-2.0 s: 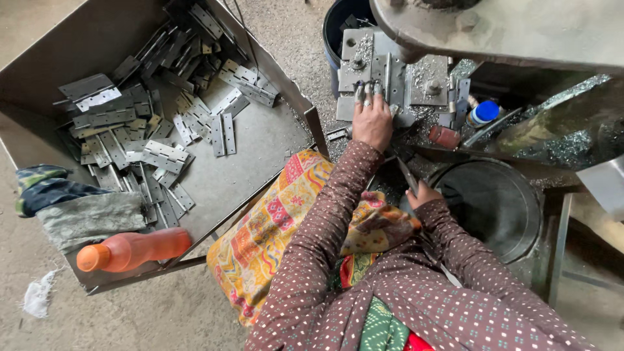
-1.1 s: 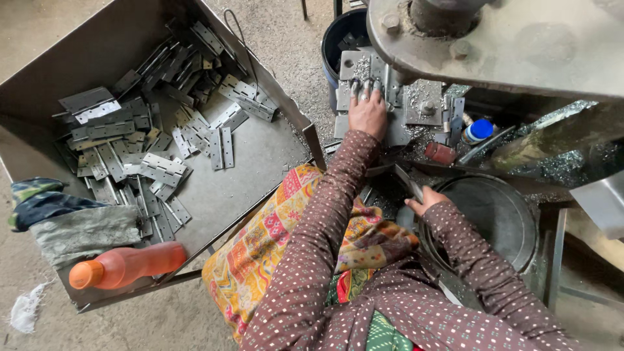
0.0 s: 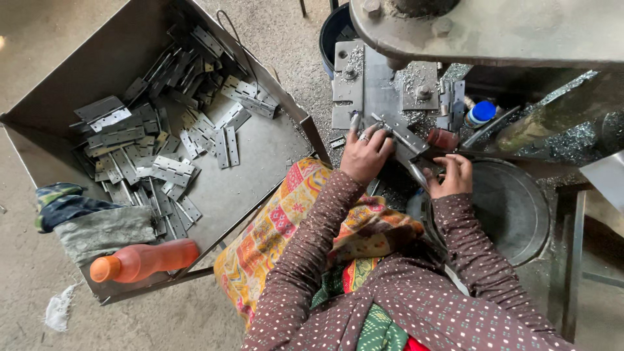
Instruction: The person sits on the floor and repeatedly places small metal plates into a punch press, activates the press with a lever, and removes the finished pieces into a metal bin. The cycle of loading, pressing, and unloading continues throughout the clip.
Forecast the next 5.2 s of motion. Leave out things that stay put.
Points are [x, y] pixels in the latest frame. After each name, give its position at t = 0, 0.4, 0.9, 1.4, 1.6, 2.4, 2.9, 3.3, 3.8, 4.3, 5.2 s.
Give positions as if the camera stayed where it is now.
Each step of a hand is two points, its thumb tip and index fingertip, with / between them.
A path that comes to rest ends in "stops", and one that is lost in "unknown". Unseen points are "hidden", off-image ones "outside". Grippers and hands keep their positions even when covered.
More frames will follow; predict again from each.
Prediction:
metal press lever: [415, 174] [412, 171] [414, 172] [412, 181] [414, 174] [415, 171] [412, 177] [411, 181] [414, 179] [437, 165] [441, 161]
steel hinge: [398, 136] [368, 102] [385, 110] [384, 101] [384, 100] [381, 86] [381, 84] [383, 76] [382, 68] [377, 58] [377, 58]
steel hinge: [226, 147] [226, 147] [226, 147] [226, 147] [226, 147] [226, 147] [226, 147] [226, 147] [226, 147] [226, 147] [258, 155]
left hand: [383, 146]/[386, 138] [376, 129]/[378, 118] [385, 140]/[380, 128] [383, 136]/[379, 126] [383, 132]/[379, 124] [383, 117]/[379, 110] [380, 119]/[377, 114] [380, 110]/[378, 104] [381, 95]/[379, 91] [305, 125]/[288, 116] [260, 160]/[246, 154]
right hand: [425, 171]/[437, 159] [425, 173]/[435, 161] [426, 174]/[434, 165] [408, 193]/[422, 185] [411, 195]/[428, 184] [414, 192]/[431, 185] [409, 196]/[424, 180] [407, 195]/[419, 185] [414, 194]/[430, 189] [433, 186]/[445, 177] [441, 182]/[456, 177]

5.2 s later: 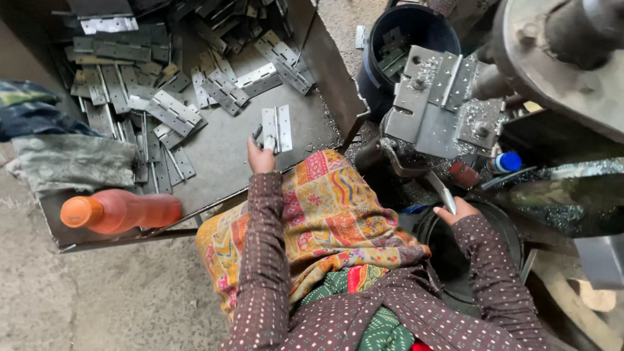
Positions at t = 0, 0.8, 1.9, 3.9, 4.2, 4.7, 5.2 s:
metal press lever: [441, 191] [420, 190] [418, 193] hidden [444, 182] [421, 191] [408, 200]
steel hinge: [276, 129] [426, 142] [434, 111] hidden [443, 112] [431, 103] [435, 104]
left hand: [271, 133]/[258, 122] [414, 169]/[408, 151] [416, 136]/[414, 126] [447, 113]/[433, 108] [439, 145]/[433, 146] [414, 130]/[409, 124] [415, 135]/[411, 128]
right hand: [436, 211]/[448, 209] [411, 204]/[430, 201] [411, 212]/[428, 208] [394, 153]/[414, 150] [432, 197]/[449, 191] [415, 209]/[434, 204] [402, 213]/[416, 208]

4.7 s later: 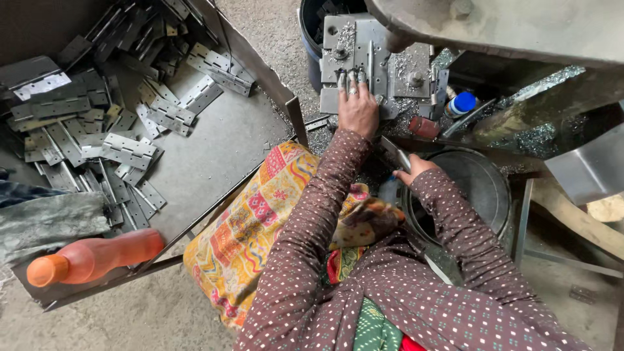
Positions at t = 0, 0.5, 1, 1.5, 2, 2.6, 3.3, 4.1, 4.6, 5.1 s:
metal press lever: [397, 155] [389, 167] [389, 166] [393, 159] [395, 155] [392, 154] [393, 157] [394, 156] [393, 161] [392, 163]
steel hinge: [371, 66] [371, 67] [375, 53] [371, 47] [372, 55] [383, 86] [375, 95] [370, 76] [371, 68] [376, 55]
left hand: [367, 98]/[361, 93] [368, 102]/[363, 97] [369, 89]/[366, 86] [367, 78]/[363, 72] [369, 95]/[365, 89] [382, 111]/[380, 107] [386, 124]/[368, 106] [368, 101]/[363, 92] [368, 103]/[365, 95] [371, 94]/[369, 87]
right hand: [395, 174]/[413, 164] [387, 181]/[400, 173] [389, 181]/[402, 173] [391, 178]/[406, 172] [394, 175]/[410, 165] [391, 175]/[406, 164] [390, 176]/[406, 166] [391, 176]/[407, 168] [391, 177]/[405, 167] [388, 179]/[402, 171]

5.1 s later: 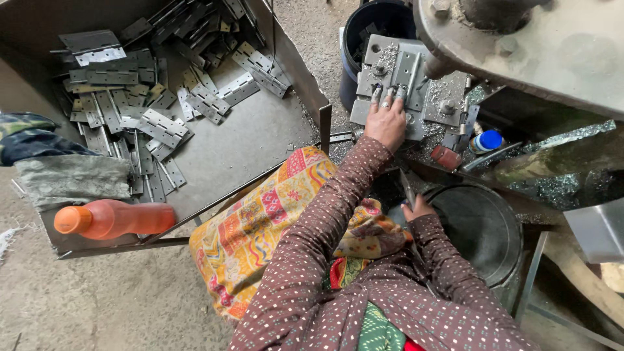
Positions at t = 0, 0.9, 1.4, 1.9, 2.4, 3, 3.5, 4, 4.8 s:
metal press lever: [407, 188] [443, 174] [445, 166] [448, 158] [420, 169] [414, 174] [406, 190] [411, 181] [405, 189]
steel hinge: [411, 80] [412, 61] [412, 61] [412, 61] [412, 61] [412, 61] [412, 61] [412, 61] hidden
steel hinge: [163, 128] [163, 128] [161, 121] [238, 146] [342, 93] [403, 116] [404, 105] [405, 87] [411, 78]
left hand: [399, 117]/[398, 110] [308, 123]/[296, 112] [186, 124]/[166, 119] [240, 151]/[240, 143] [341, 122]/[343, 108] [404, 145]/[392, 130] [395, 134]/[392, 123] [396, 118]/[391, 111] [397, 115]/[396, 108]
right hand: [401, 203]/[415, 198] [428, 192]/[440, 193] [441, 155]/[459, 154] [435, 171]/[456, 166] [417, 188]/[437, 183] [407, 191]/[428, 186] [401, 200]/[414, 196] [405, 199]/[420, 194] [401, 204]/[414, 203]

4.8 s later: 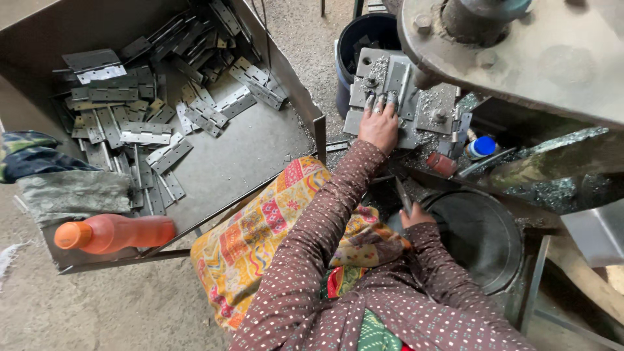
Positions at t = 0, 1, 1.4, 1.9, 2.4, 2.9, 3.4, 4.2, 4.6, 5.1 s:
metal press lever: [404, 196] [408, 186] [407, 187] [407, 187] [408, 189] [410, 186] [406, 194] [411, 187] [418, 190] [456, 171]
steel hinge: [403, 88] [399, 116] [412, 133] [376, 117] [398, 114] [397, 107] [397, 103] [403, 80] [404, 72] [404, 72]
left hand: [392, 123]/[391, 116] [389, 146]/[388, 136] [401, 151]/[402, 145] [384, 142]/[366, 125] [405, 138]/[388, 124] [390, 133]/[386, 122] [388, 134]/[386, 123] [397, 113]/[393, 106] [404, 123]/[399, 112] [213, 151]/[198, 138]
right hand: [400, 211]/[412, 210] [403, 204]/[421, 194] [402, 205]/[417, 196] [401, 204]/[418, 196] [402, 207]/[416, 201] [403, 205]/[420, 200] [399, 208]/[415, 201] [405, 206]/[420, 202] [408, 205]/[421, 201] [447, 190]/[458, 192]

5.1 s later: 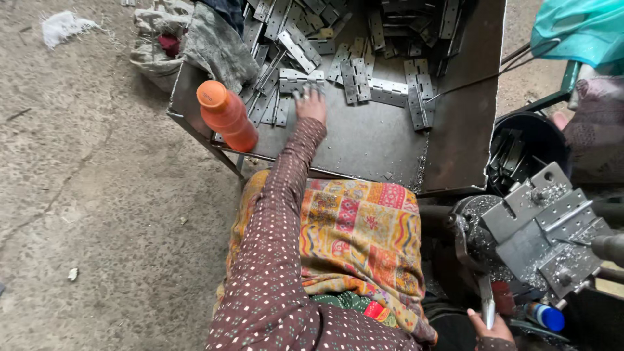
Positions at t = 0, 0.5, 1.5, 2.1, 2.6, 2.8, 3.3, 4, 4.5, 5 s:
metal press lever: [487, 300] [496, 310] [444, 275] [443, 275] [427, 278] [428, 276] [425, 276] stops
steel hinge: [301, 81] [312, 85] [535, 254] [514, 243] [529, 239] [525, 238] [529, 239] [532, 222] [535, 227] [547, 220]
left hand: [322, 105]/[321, 83] [315, 93]/[317, 87] [481, 255]/[483, 226] [463, 251]/[467, 236] [471, 245]/[473, 235] [467, 244]/[469, 234] [470, 240]/[472, 231] [480, 227]/[482, 218] [477, 230]/[481, 221] [491, 235]/[490, 218]
right hand: [467, 307]/[471, 316] [476, 318]/[481, 326] [429, 284]/[442, 293] [427, 284]/[440, 293] [413, 286]/[424, 290] stops

